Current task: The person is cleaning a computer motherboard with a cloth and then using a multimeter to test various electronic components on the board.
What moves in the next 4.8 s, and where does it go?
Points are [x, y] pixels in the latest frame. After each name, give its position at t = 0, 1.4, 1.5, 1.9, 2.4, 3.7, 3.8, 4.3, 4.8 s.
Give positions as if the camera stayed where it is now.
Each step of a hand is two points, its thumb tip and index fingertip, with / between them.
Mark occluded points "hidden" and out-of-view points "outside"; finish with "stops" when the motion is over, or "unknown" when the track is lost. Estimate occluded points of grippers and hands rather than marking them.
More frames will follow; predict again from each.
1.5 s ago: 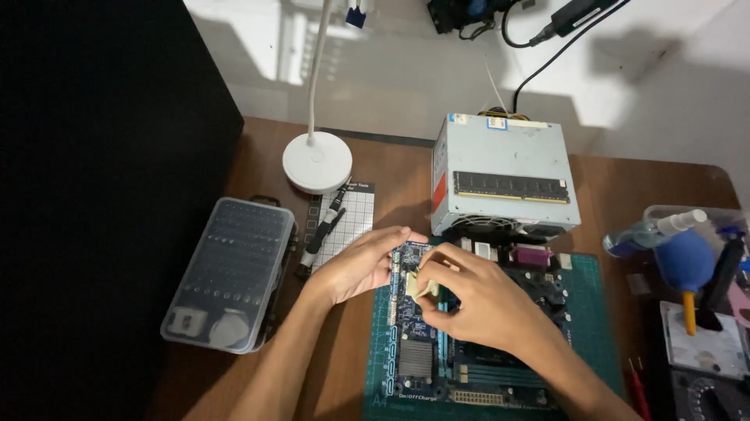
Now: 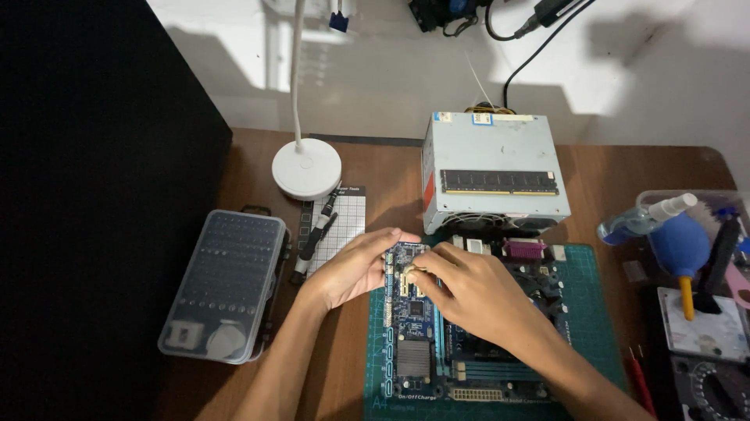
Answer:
pale yellow cleaning cloth: [411, 277] [417, 273] [418, 271] [413, 275] [416, 278] [423, 292] [415, 288] [410, 314] [406, 287]
right hand: [416, 277]/[419, 270] [426, 282]/[409, 257] [426, 284]/[411, 249] [425, 270]/[417, 262] [428, 275]/[421, 271] [422, 295]/[408, 294] [421, 289]/[408, 287] [425, 317]/[392, 309] [422, 285]/[406, 279]

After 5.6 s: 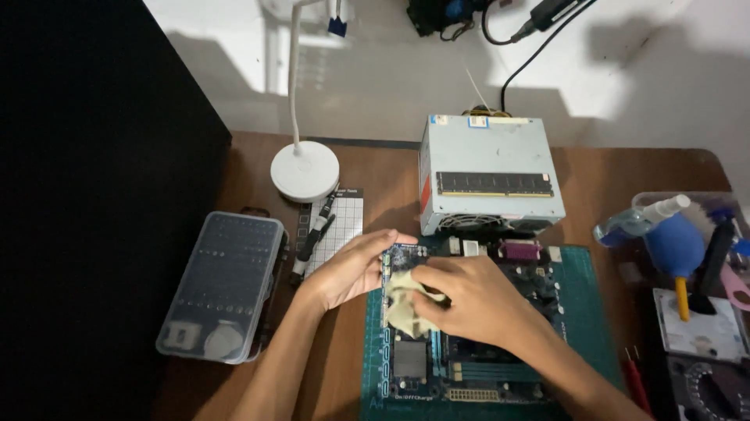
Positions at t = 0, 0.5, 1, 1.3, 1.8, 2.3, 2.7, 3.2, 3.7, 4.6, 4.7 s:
pale yellow cleaning cloth: [409, 305] [411, 293] [410, 296] [412, 295] [416, 291] [411, 294] [411, 293] [426, 313] [417, 282] [404, 293] [408, 285]
right hand: [413, 291]/[419, 292] [433, 282]/[397, 280] [426, 287]/[395, 284] [412, 286]/[410, 299] [424, 301]/[409, 292] [419, 294]/[408, 291] [421, 288]/[405, 285] [407, 281]/[435, 297] [427, 278]/[412, 272] [419, 285]/[402, 278] [429, 276]/[406, 279]

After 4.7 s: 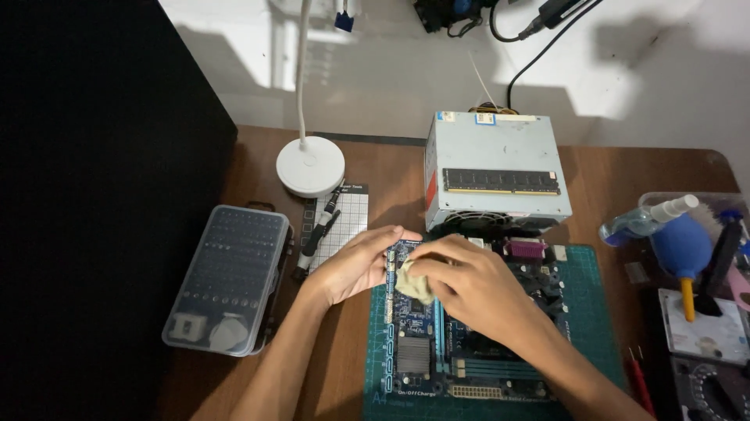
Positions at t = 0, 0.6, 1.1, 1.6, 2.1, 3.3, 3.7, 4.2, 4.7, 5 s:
pale yellow cleaning cloth: [412, 282] [412, 274] [418, 280] [412, 280] [417, 275] [404, 266] [407, 280] [411, 279] [408, 276] [409, 267]
right hand: [434, 274]/[410, 277] [433, 270]/[415, 271] [426, 282]/[403, 264] [422, 279]/[423, 277] [424, 279]/[422, 275] [428, 273]/[409, 270] [418, 280]/[418, 282] [416, 279]/[410, 270] [424, 283]/[405, 273] [424, 270]/[404, 270]

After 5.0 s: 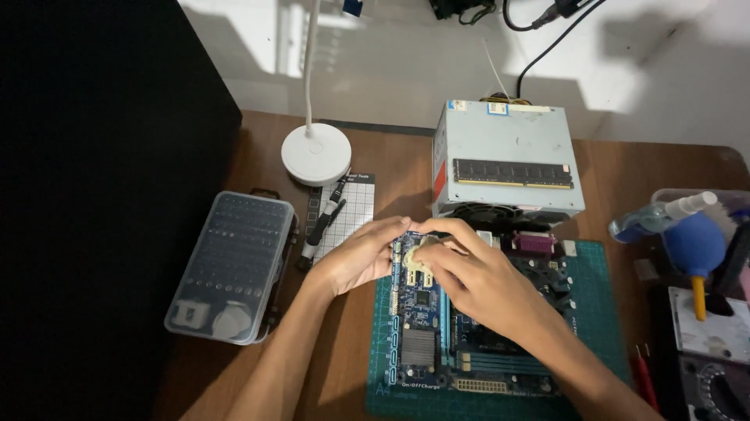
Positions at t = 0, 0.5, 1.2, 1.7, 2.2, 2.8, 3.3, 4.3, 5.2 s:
pale yellow cleaning cloth: [418, 257] [427, 255] [416, 262] [412, 261] [416, 263] [427, 265] [415, 252] [423, 268] [417, 303]
left hand: [424, 214]/[421, 218] [416, 219]/[420, 221] [404, 223]/[416, 227] [408, 220]/[429, 231] [407, 221]/[428, 230] [409, 219]/[426, 229] [411, 219]/[428, 228] [409, 219]/[432, 228] [405, 221]/[426, 231]
right hand: [434, 261]/[414, 260] [438, 268]/[415, 244] [439, 270]/[418, 257] [421, 285]/[426, 281] [417, 295]/[433, 290] [441, 268]/[407, 240] [439, 261]/[420, 256] [439, 270]/[431, 277] [424, 299]/[407, 290]

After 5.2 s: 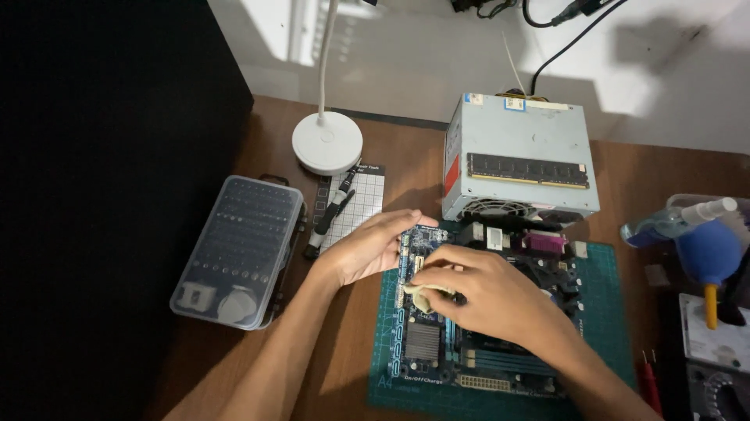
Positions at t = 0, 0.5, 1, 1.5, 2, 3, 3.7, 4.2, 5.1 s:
pale yellow cleaning cloth: [424, 296] [421, 305] [436, 311] [428, 280] [428, 264] [425, 251] [424, 281] [435, 270] [439, 258]
left hand: [416, 213]/[435, 224] [419, 212]/[439, 223] [421, 213]/[443, 225] [432, 207]/[436, 212] [428, 207]/[433, 214] [420, 215]/[431, 220] [417, 215]/[435, 224] [422, 215]/[442, 225] [426, 211]/[441, 218]
right hand: [431, 293]/[414, 283] [432, 293]/[421, 302] [442, 318]/[443, 327] [447, 261]/[424, 257] [445, 254]/[426, 247] [438, 259]/[434, 237] [452, 262]/[435, 268] [430, 280]/[445, 269] [454, 267]/[428, 241]

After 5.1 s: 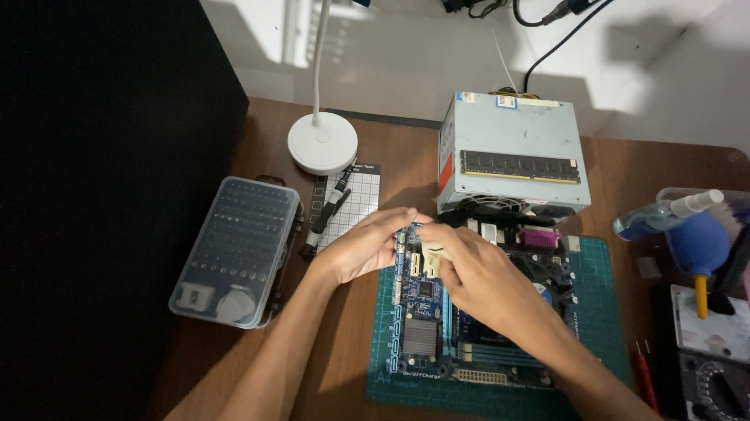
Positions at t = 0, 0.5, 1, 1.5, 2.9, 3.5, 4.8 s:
pale yellow cleaning cloth: [434, 254] [441, 258] [440, 266] [443, 270] [443, 260] stops
left hand: [420, 207]/[435, 215] [423, 206]/[424, 208] [406, 214]/[423, 220] [414, 213]/[433, 222] [412, 212]/[426, 220] [418, 209]/[431, 218] [420, 209]/[425, 216]
right hand: [449, 262]/[423, 238] [438, 255]/[425, 227] [437, 270]/[427, 258] [426, 272]/[432, 260] [439, 261]/[423, 246] [424, 273]/[420, 270] [438, 265]/[417, 257]

